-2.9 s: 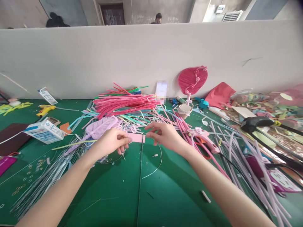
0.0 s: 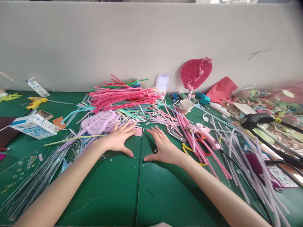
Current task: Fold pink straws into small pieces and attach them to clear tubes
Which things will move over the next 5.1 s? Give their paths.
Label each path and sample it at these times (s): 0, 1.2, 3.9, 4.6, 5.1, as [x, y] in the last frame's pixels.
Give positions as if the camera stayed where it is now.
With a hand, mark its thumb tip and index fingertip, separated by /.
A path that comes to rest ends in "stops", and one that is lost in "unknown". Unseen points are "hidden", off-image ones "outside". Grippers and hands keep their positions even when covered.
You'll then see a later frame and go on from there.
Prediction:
thin curved white wire: [157, 146] [171, 150] stops
thin curved white wire: [127, 149] [117, 172] [151, 155] [149, 154] [149, 154]
thin white wire: hidden hidden hidden [233, 166] [195, 166]
left hand: [134, 158]/[139, 130] [136, 147]/[133, 151] [151, 144]/[153, 144] [150, 144]/[153, 143] [153, 145]/[156, 145]
right hand: [144, 161]/[146, 130] [156, 169]/[153, 172] unknown

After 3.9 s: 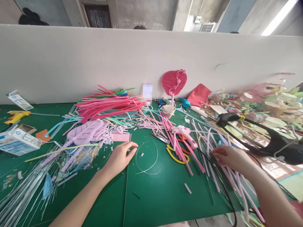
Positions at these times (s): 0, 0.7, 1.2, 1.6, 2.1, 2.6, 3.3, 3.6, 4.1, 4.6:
thin white wire: hidden [210, 162] [175, 164] [132, 168] [125, 177] [124, 179] [123, 178] [124, 179] [127, 176] [127, 174]
left hand: [136, 149]/[139, 149] [135, 149]/[139, 148] [137, 149]/[140, 149] [124, 137]/[129, 139] [119, 133]/[122, 133] [118, 132]/[121, 134] [119, 133]/[123, 134] [120, 134]/[123, 135] stops

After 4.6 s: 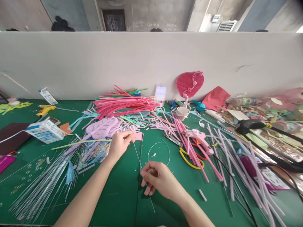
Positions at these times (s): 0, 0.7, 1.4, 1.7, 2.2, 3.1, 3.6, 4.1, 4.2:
thin white wire: [143, 171] [140, 160] [137, 163] [138, 163] [137, 163] [136, 159] [135, 157] stops
left hand: [136, 133]/[137, 135] [145, 139]/[144, 142] stops
right hand: [139, 172]/[143, 177] [138, 135]/[138, 134] [140, 132]/[141, 130] [141, 132]/[143, 132] [138, 132]/[141, 131] [139, 130]/[139, 129] stops

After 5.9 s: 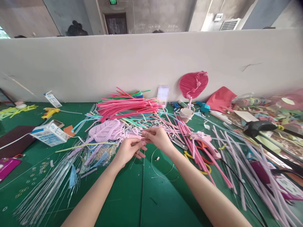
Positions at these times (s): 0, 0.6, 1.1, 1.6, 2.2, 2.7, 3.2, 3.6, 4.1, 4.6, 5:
thin white wire: [135, 158] [135, 157] [136, 156] [137, 151] [139, 145] [141, 144] [140, 142] [140, 141] [140, 139] [141, 139] [154, 154]
left hand: [148, 142]/[146, 145] [148, 141]/[146, 145] [148, 143]/[146, 146] [149, 143]/[146, 147] [147, 143]/[145, 146] [148, 144]/[145, 148] [145, 143]/[144, 146] [146, 143]/[144, 146] [144, 140]/[144, 142] [145, 140]/[145, 140] [145, 140]/[144, 139]
right hand: [141, 131]/[142, 133] [141, 130]/[142, 133] [142, 132]/[141, 134] [141, 135]/[140, 139] [139, 138]/[138, 139] [141, 135]/[139, 140] [139, 137]/[138, 141] [140, 136]/[139, 140] [140, 134]/[137, 138] [140, 133]/[139, 142] [138, 136]/[135, 139]

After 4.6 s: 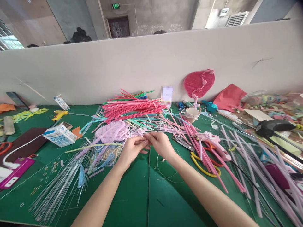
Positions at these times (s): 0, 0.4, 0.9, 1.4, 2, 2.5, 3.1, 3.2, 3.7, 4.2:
thin white wire: [146, 140] [160, 155] [151, 144] [147, 133] [152, 137] [163, 147] [132, 154] [132, 154] [142, 152] [130, 159]
left hand: [151, 141]/[150, 141] [150, 141]/[150, 140] [151, 141]/[150, 141] [152, 146]/[149, 136] [147, 137]/[146, 138] [150, 143]/[145, 150] [145, 142]/[142, 141] [143, 137]/[139, 139] [141, 143]/[136, 148] [135, 101]/[135, 112]
right hand: [146, 134]/[145, 142] [143, 137]/[141, 140] [144, 136]/[143, 139] [145, 136]/[142, 137] [147, 131]/[145, 139] [141, 158]/[145, 166] [151, 140]/[147, 139] [149, 139]/[147, 134] [144, 136]/[145, 133] [132, 155]/[130, 153]

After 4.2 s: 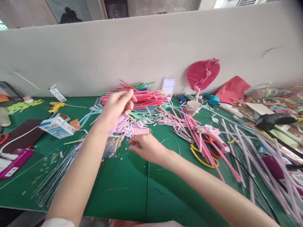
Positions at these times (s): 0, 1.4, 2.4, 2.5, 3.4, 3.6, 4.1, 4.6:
thin white wire: hidden [121, 156] [168, 143] [168, 144] [143, 154] [140, 136] [150, 96] [156, 95]
left hand: [135, 91]/[134, 102] [120, 97]/[122, 109] [148, 120]/[147, 123] [146, 117]/[144, 121] [145, 118]/[145, 120] [144, 113]/[143, 115] [149, 101]/[152, 100] [155, 103]/[156, 105]
right hand: [131, 148]/[129, 145] [124, 153]/[123, 156] [162, 125]/[164, 129] [161, 126]/[162, 129] [140, 146]/[141, 144] [143, 143]/[142, 141] [151, 93]/[149, 97] [159, 91]/[155, 98]

